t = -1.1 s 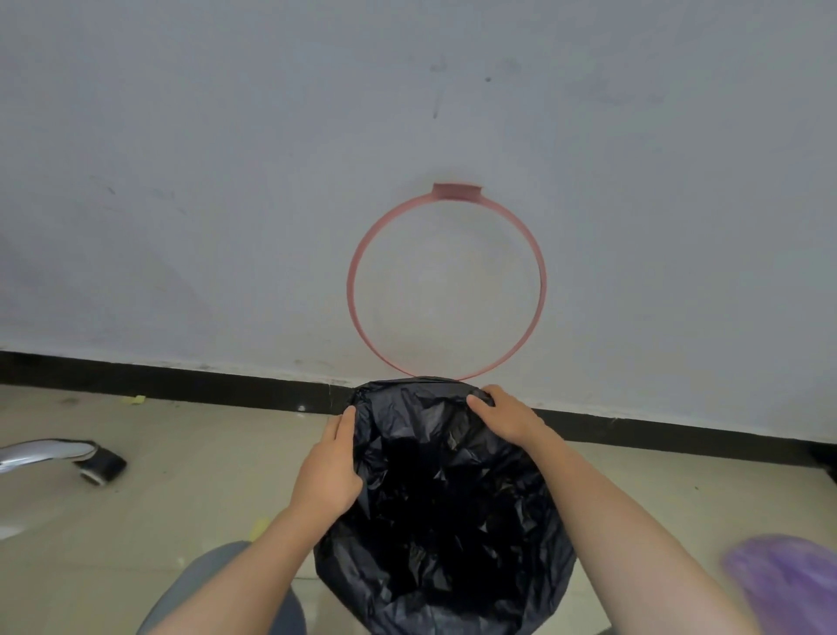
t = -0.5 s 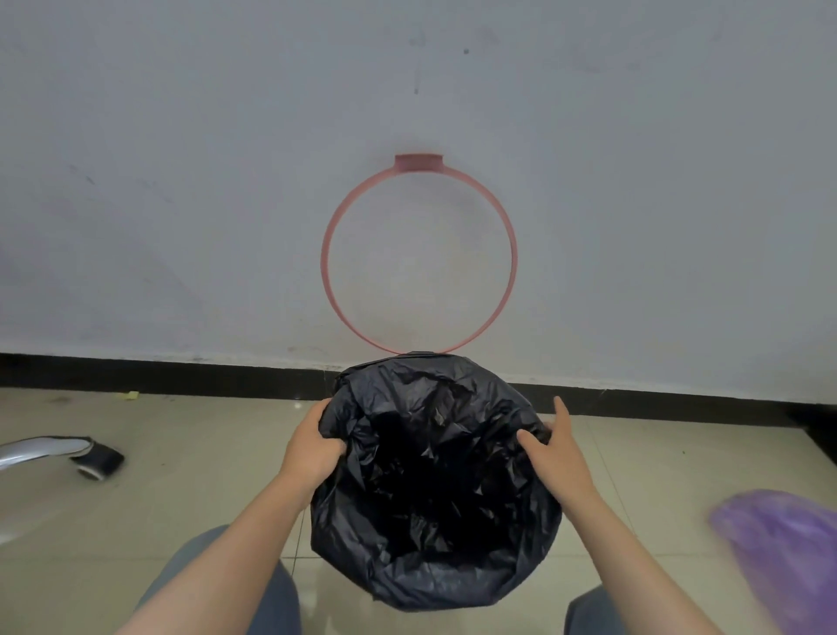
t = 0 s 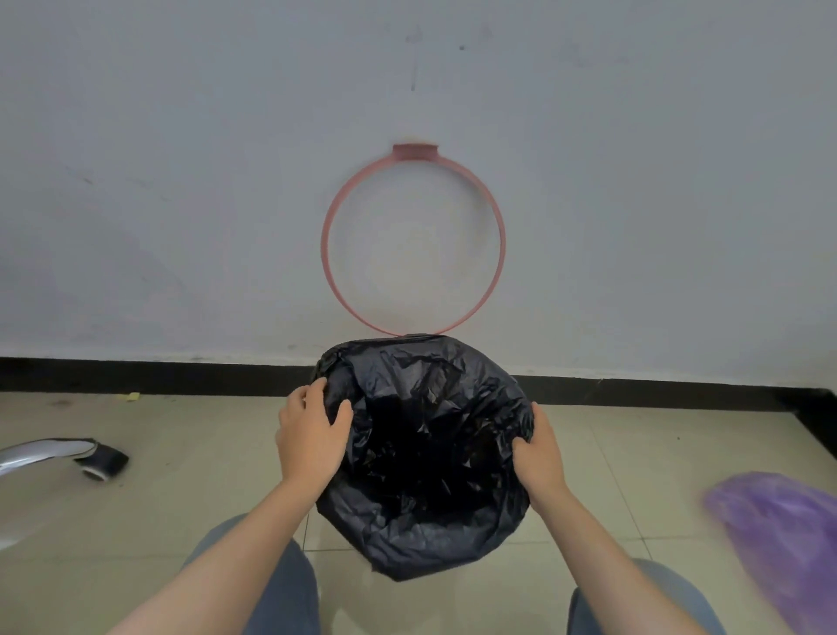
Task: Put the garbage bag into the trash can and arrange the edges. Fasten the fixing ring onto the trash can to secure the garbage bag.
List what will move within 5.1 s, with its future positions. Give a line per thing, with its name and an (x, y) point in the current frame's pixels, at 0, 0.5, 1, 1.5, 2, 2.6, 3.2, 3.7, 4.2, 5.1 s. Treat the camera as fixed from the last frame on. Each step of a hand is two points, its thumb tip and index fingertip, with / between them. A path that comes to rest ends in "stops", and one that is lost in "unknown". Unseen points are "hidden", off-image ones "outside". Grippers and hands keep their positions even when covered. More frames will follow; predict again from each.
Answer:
black garbage bag: (424, 454) (409, 418) (411, 416) (427, 414) stops
pink plastic fixing ring: (413, 245) (413, 245) (413, 245) (400, 230) (383, 341) (279, 374) (279, 374) (274, 378) (270, 382) (354, 341)
left hand: (345, 397)/(319, 377) (354, 420)/(337, 382) (351, 418)/(334, 382) (349, 421)/(336, 388) (349, 418)/(319, 377) (352, 415)/(318, 375) (229, 401)/(230, 398) (236, 329)/(225, 312) (242, 333)/(239, 326) (388, 364)/(382, 371)
right hand: (519, 447)/(509, 411) (493, 419)/(499, 394) (462, 266)/(483, 214) (439, 194)/(453, 144) (424, 302)/(414, 280) (405, 365)/(408, 331) (282, 401)/(276, 382) (316, 412)/(310, 400) (297, 412)/(292, 401) (428, 305)/(425, 291)

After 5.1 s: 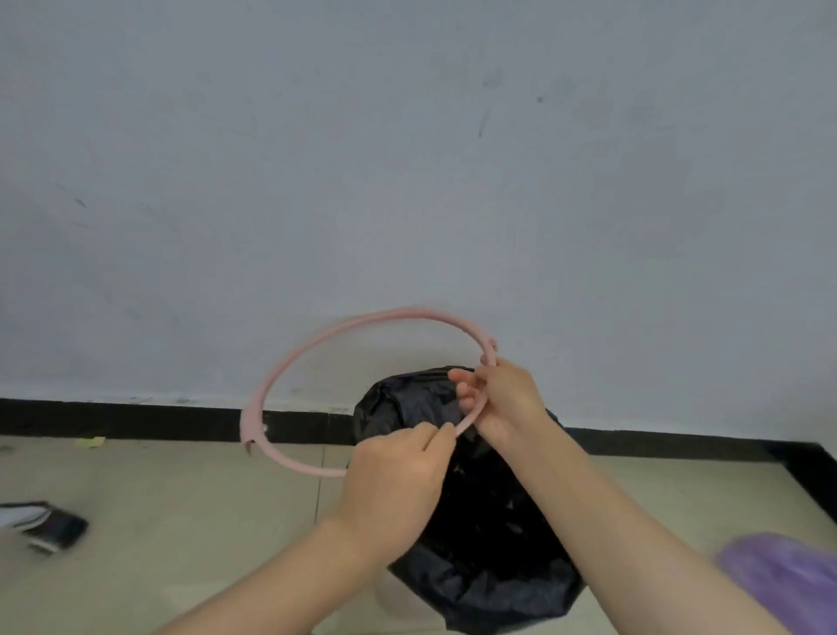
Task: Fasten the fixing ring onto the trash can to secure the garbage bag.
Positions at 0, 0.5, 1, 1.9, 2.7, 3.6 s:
pink plastic fixing ring: (373, 391) (444, 473) (464, 473) (468, 462) (482, 468) (469, 469)
left hand: (448, 446)/(439, 453) (347, 403)/(348, 407) (367, 445)/(359, 455) (393, 457)/(389, 422) (375, 418)/(380, 460) (388, 442)/(385, 400)
right hand: (477, 368)/(470, 350) (521, 395)/(505, 392) (516, 392)/(496, 377) (515, 582)/(502, 568) (553, 578)/(533, 569) (538, 451)/(552, 412)

